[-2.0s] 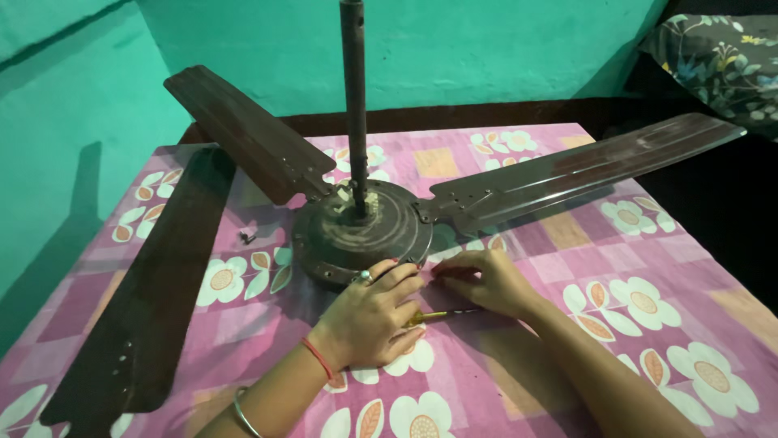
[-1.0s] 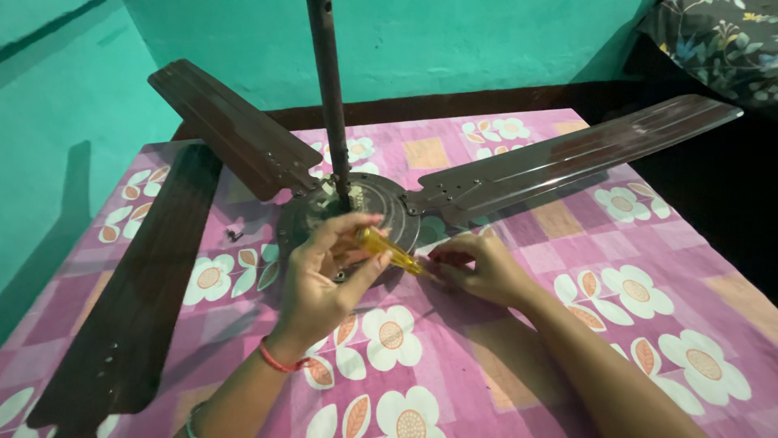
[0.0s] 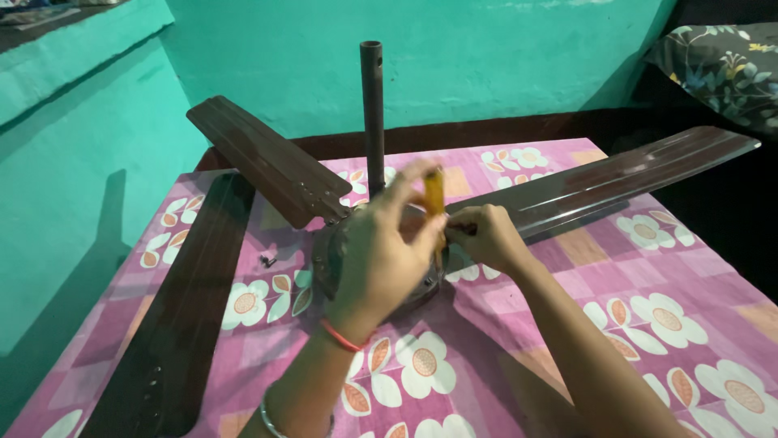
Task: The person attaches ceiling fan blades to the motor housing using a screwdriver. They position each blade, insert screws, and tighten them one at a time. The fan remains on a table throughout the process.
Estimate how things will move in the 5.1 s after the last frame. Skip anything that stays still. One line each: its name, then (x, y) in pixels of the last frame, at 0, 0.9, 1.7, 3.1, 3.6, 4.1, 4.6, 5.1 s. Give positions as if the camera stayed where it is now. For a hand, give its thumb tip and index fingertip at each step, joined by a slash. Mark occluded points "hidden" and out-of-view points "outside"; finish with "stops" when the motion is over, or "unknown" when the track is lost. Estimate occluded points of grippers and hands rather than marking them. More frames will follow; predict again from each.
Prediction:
yellow-handled screwdriver: (436, 217) (391, 144) (358, 146) (420, 160) (422, 160) (433, 161) (432, 159) (436, 146)
left hand: (443, 218)/(433, 158) (400, 141)/(369, 82) (359, 135)/(324, 78) (429, 156)/(405, 104) (429, 157)/(407, 102) (447, 157)/(430, 112) (449, 159)/(425, 101) (452, 139)/(434, 77)

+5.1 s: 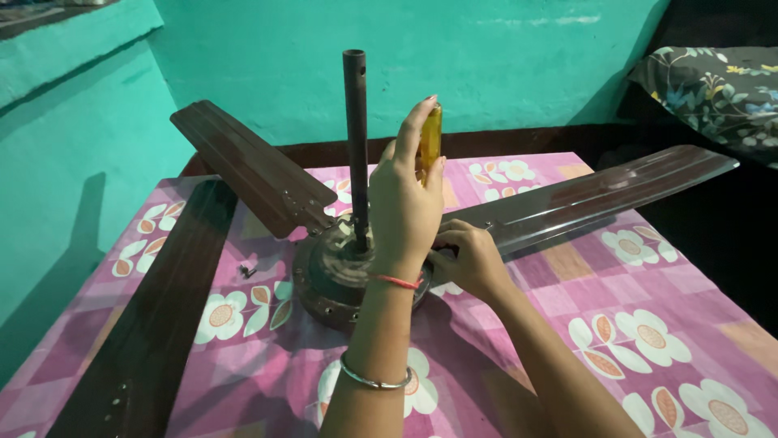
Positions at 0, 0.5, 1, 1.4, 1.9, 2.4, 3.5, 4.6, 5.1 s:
right hand: (430, 254)/(432, 242) (431, 254)/(431, 240) (429, 251)/(430, 238) (431, 252)/(431, 240) (430, 252)/(430, 239) (429, 252)/(431, 240) (496, 226)/(491, 225) (482, 231)/(482, 228) (490, 232)/(487, 228)

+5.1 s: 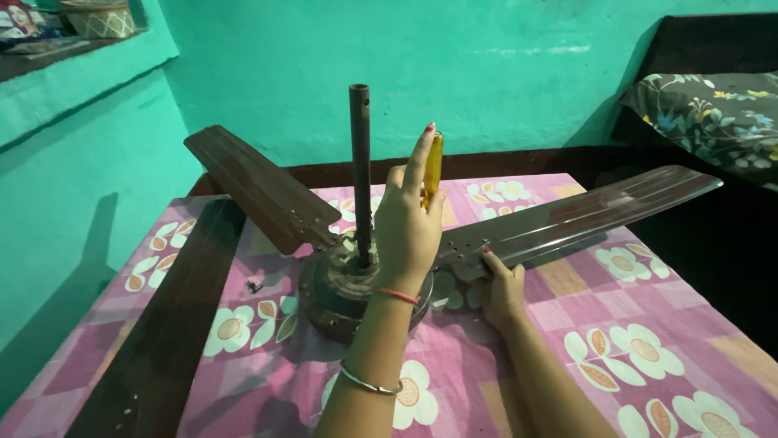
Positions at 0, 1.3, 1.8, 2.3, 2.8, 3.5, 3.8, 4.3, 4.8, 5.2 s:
right hand: (488, 250)/(486, 246) (476, 253)/(473, 255) stops

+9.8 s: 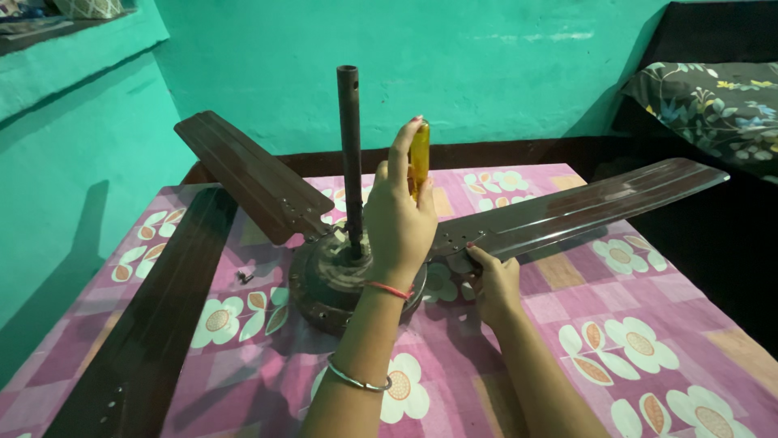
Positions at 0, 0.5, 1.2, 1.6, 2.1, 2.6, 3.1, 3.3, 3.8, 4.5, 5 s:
left hand: (429, 178)/(412, 121) (430, 175)/(415, 119) (431, 179)/(416, 120) (436, 181)/(420, 121) (431, 183)/(418, 122) (429, 185)/(414, 125) (433, 183)/(414, 121) (430, 177)/(416, 116) (438, 181)/(436, 120) (445, 177)/(429, 125) (441, 182)/(429, 127)

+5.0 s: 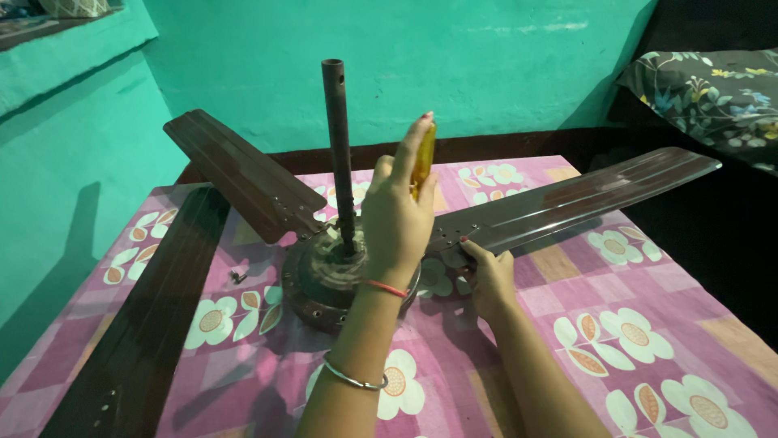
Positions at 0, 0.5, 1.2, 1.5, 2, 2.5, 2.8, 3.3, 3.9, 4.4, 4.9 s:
left hand: (433, 176)/(420, 120) (429, 170)/(405, 115) (432, 170)/(417, 111) (432, 174)/(422, 116) (428, 175)/(417, 113) (426, 172)/(411, 110) (428, 179)/(414, 118) (428, 173)/(409, 111) (426, 173)/(408, 116) (425, 170)/(404, 112) (422, 168)/(403, 111)

